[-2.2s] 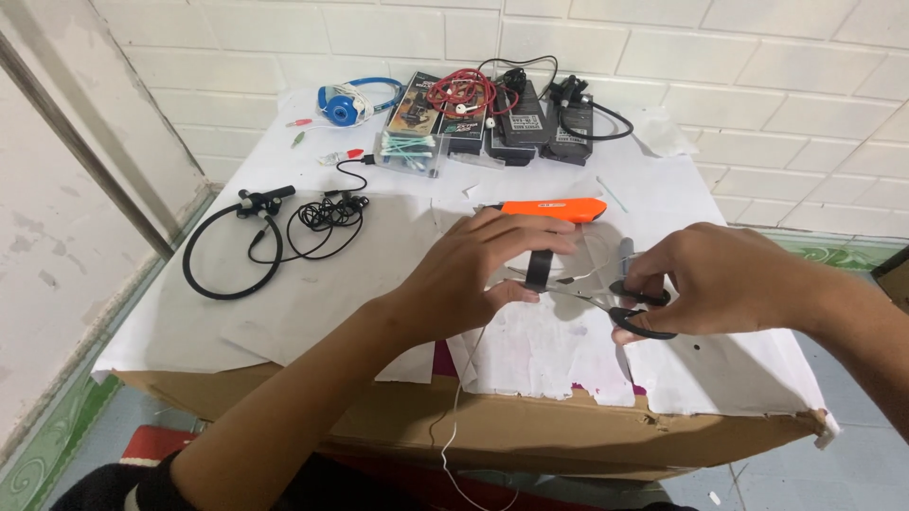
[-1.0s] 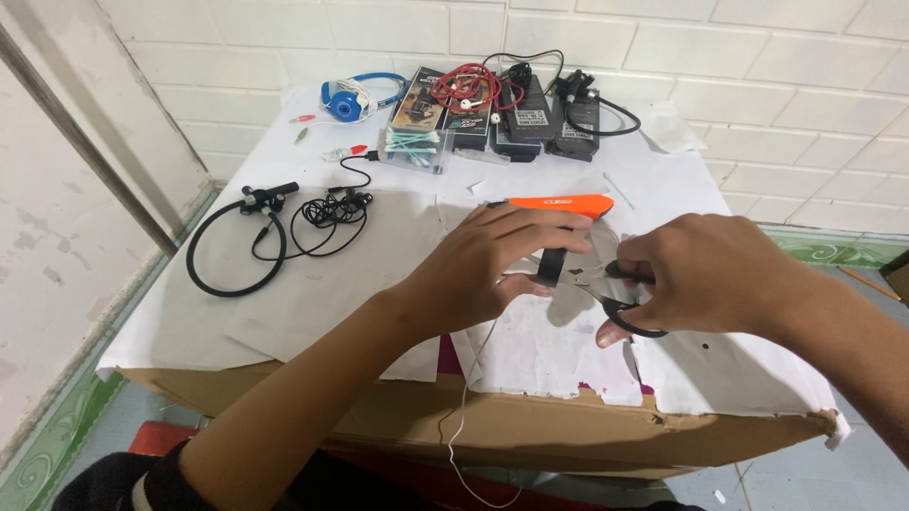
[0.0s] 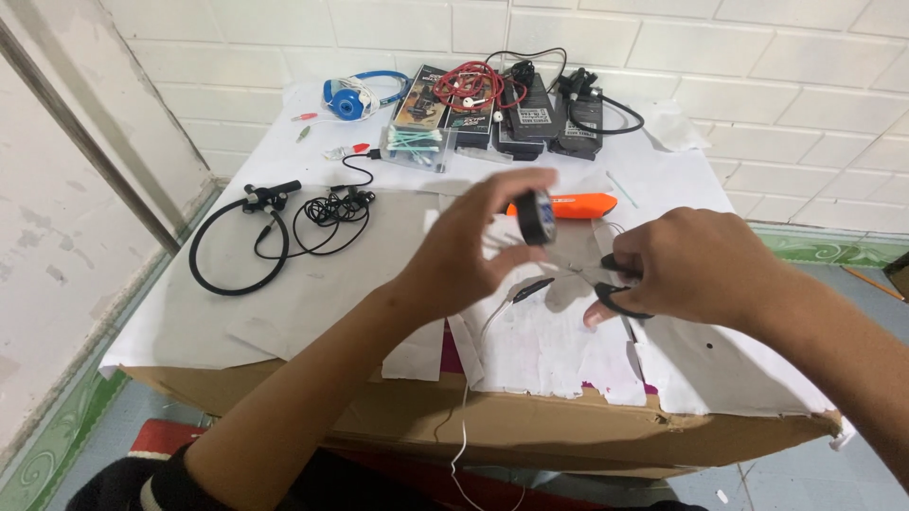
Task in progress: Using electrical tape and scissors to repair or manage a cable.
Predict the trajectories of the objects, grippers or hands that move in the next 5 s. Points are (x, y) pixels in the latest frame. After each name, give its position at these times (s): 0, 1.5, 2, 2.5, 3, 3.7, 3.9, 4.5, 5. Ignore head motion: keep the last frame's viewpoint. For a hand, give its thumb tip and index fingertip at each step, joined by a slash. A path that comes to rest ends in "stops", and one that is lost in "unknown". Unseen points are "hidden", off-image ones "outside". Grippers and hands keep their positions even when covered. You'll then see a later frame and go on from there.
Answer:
black electrical tape roll: (535, 217) (499, 238) (494, 236) (492, 234) (496, 291) stops
black-handled scissors: (588, 275) (637, 192) stops
white earphones with black-taped cable: (531, 290) (531, 290) (531, 290) (526, 294) (534, 205) (534, 204) (533, 204) (540, 206) (544, 202)
left hand: (543, 254)/(541, 184) (512, 264)/(513, 214) (499, 234)/(505, 194) (496, 216)/(493, 191) (528, 223)/(531, 198) (534, 231)/(529, 207) (532, 232)/(525, 220) (527, 218)/(532, 213) (532, 213)/(532, 211)
right hand: (606, 313)/(644, 286) (660, 228)/(678, 210) (679, 195)/(688, 182) (548, 298)/(535, 288) (555, 222)/(555, 209) (558, 232)/(562, 214) stops

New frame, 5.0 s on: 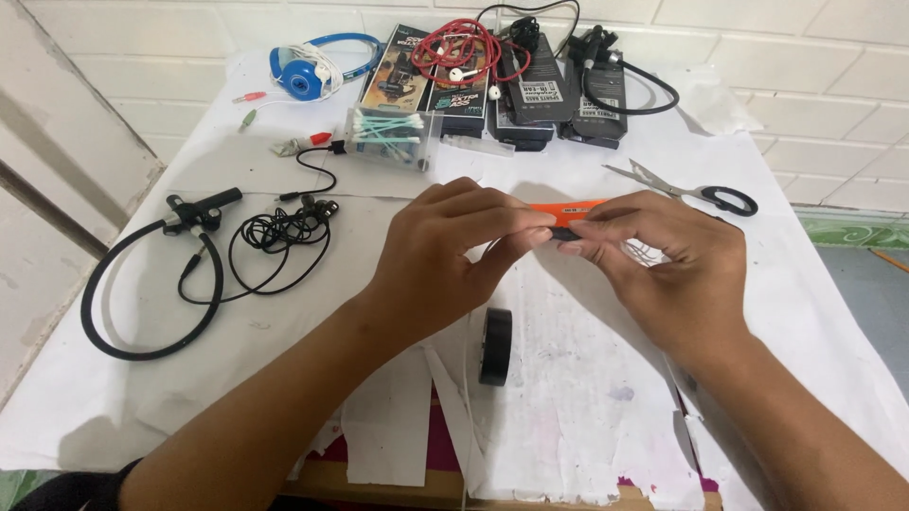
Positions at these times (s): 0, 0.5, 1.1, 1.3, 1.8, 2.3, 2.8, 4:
white earphones with black-taped cable: (561, 233) (557, 236) (553, 233) (551, 236) (551, 240) (549, 239) (534, 211) (574, 346)
left hand: (541, 237)/(542, 236) (532, 223)/(541, 228) (545, 251)/(523, 220) (541, 248)/(534, 231) (543, 239)/(527, 239) (540, 233)/(533, 233) (511, 198)/(498, 210) (541, 398)/(522, 400)
right hand: (572, 252)/(577, 237) (563, 251)/(565, 240) (568, 253)/(576, 243) (567, 254)/(575, 241) (559, 257)/(563, 245) (558, 257)/(559, 244) (577, 235)/(579, 229) (694, 424)/(661, 345)

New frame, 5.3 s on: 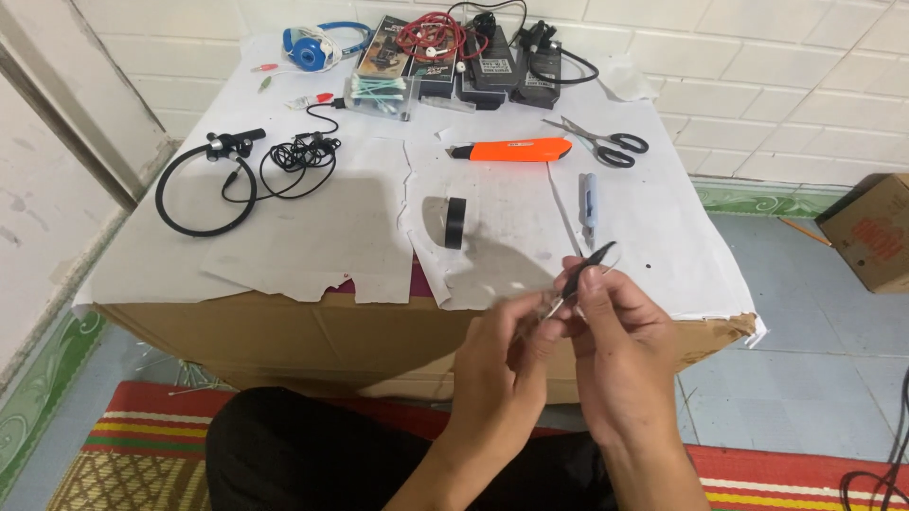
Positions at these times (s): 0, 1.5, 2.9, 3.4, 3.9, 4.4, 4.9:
white earphones with black-taped cable: (584, 270) (626, 322) (636, 319) (589, 377) (706, 375) (619, 334) (692, 368)
left hand: (561, 328)/(554, 302) (490, 371)/(475, 410) (541, 355)/(522, 390) (519, 311)/(510, 326) (513, 342)/(501, 360) (594, 486)/(578, 455) (570, 378)/(570, 382)
right hand: (592, 278)/(568, 273) (626, 329)/(633, 314) (655, 340)/(665, 329) (606, 399)/(593, 372) (703, 390)/(692, 388) (644, 360)/(642, 333) (692, 382)/(689, 374)

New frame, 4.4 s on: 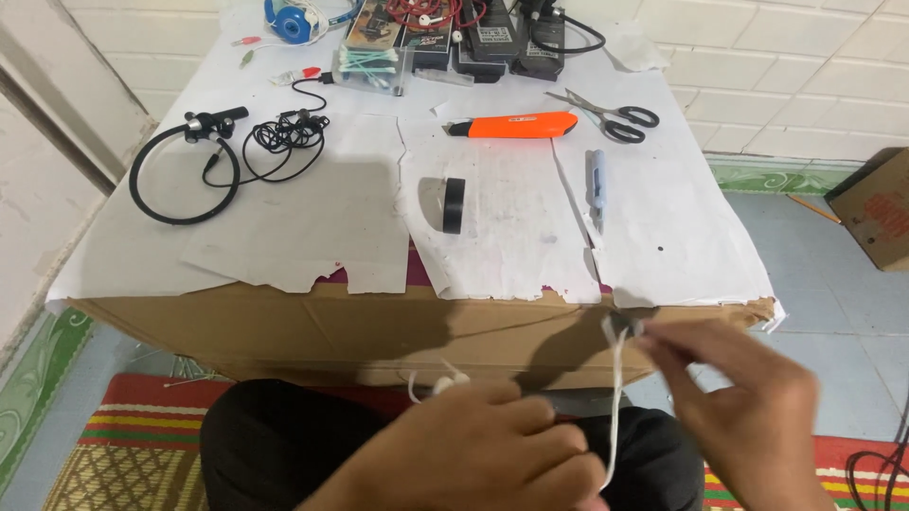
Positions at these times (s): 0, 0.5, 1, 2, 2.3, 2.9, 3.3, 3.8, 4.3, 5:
white earphones with black-taped cable: (622, 328) (701, 364) (580, 441) (627, 399) (642, 387) (588, 404) (621, 399) (630, 356) (607, 366) (591, 366)
left hand: (597, 495)/(579, 462) (570, 374)/(570, 378) (576, 331)/(573, 324) (624, 430)/(580, 408) (600, 405)/(586, 413) (609, 390)/(580, 377) (613, 369)/(627, 387) (623, 385)/(646, 422) (617, 399)/(633, 418) (607, 391)/(576, 427)
right hand: (649, 354)/(646, 325) (701, 378)/(698, 370) (613, 450)/(589, 457) (640, 415)/(620, 408) (664, 409)/(665, 384) (614, 434)/(608, 424) (649, 415)/(646, 382) (648, 373)/(645, 339) (647, 394)/(623, 358) (631, 402)/(607, 360)

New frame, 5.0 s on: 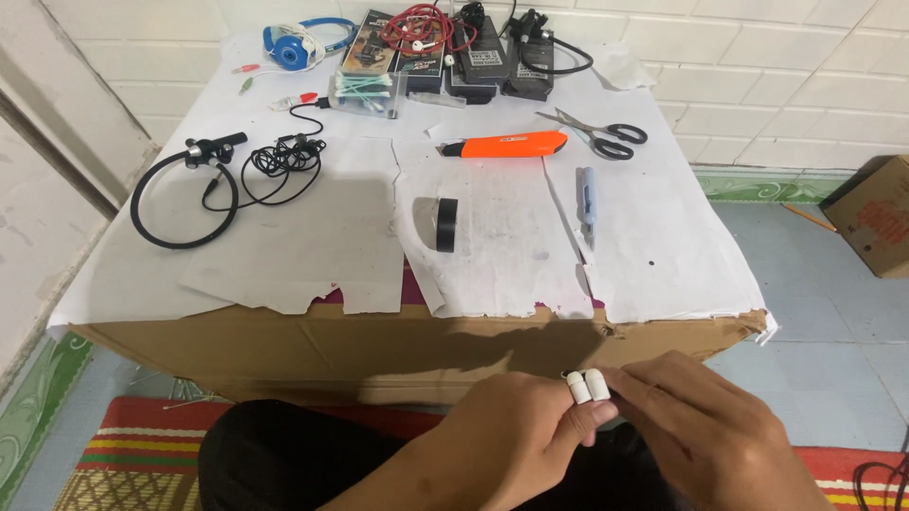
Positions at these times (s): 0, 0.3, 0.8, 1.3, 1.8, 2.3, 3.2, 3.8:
white earphones with black-taped cable: (588, 386) (587, 394) (604, 430) (595, 455) (596, 445) (592, 429) (608, 451) (606, 416)
left hand: (604, 412)/(574, 449) (610, 421)/(531, 438) (589, 450)/(602, 434) (579, 454)/(600, 455) (598, 452)/(588, 413) (592, 438)/(592, 407) (593, 460)/(610, 423) (588, 418)/(607, 382)
right hand: (630, 422)/(604, 379) (625, 433)/(608, 401) (602, 459)/(592, 462) (606, 471)/(595, 481) (611, 469)/(589, 464) (610, 454)/(584, 444) (628, 475)/(601, 462) (630, 432)/(600, 418)

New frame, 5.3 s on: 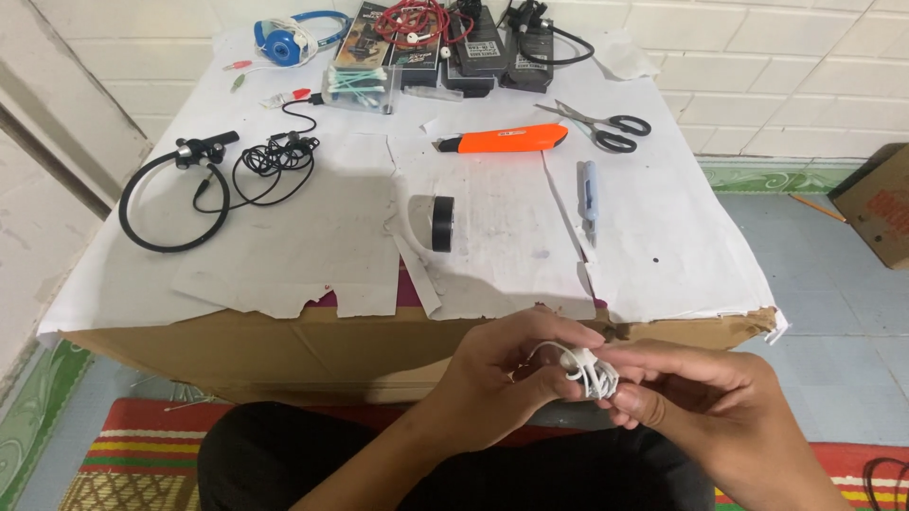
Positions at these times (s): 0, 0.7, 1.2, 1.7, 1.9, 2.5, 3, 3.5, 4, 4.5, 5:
white earphones with black-taped cable: (591, 373) (598, 369) (600, 389) (595, 411) (585, 435) (594, 418) (601, 381) (612, 355) (592, 401) (604, 408) (609, 380)
left hand: (582, 389)/(591, 347) (566, 364)/(590, 341) (569, 379)/(589, 359) (584, 382)/(601, 368) (587, 393)/(598, 372) (580, 412)/(600, 399) (572, 413)/(569, 412) (564, 412)/(561, 402) (578, 368)/(589, 368) (574, 401)/(600, 392) (556, 409)/(576, 397)
right hand: (621, 399)/(599, 358) (627, 387)/(599, 353) (632, 410)/(599, 377) (621, 435)/(582, 387) (622, 456)/(577, 422) (642, 444)/(601, 430) (653, 423)/(614, 395) (641, 391)/(644, 367) (632, 430)/(693, 409) (641, 419)/(744, 392) (649, 402)/(710, 404)

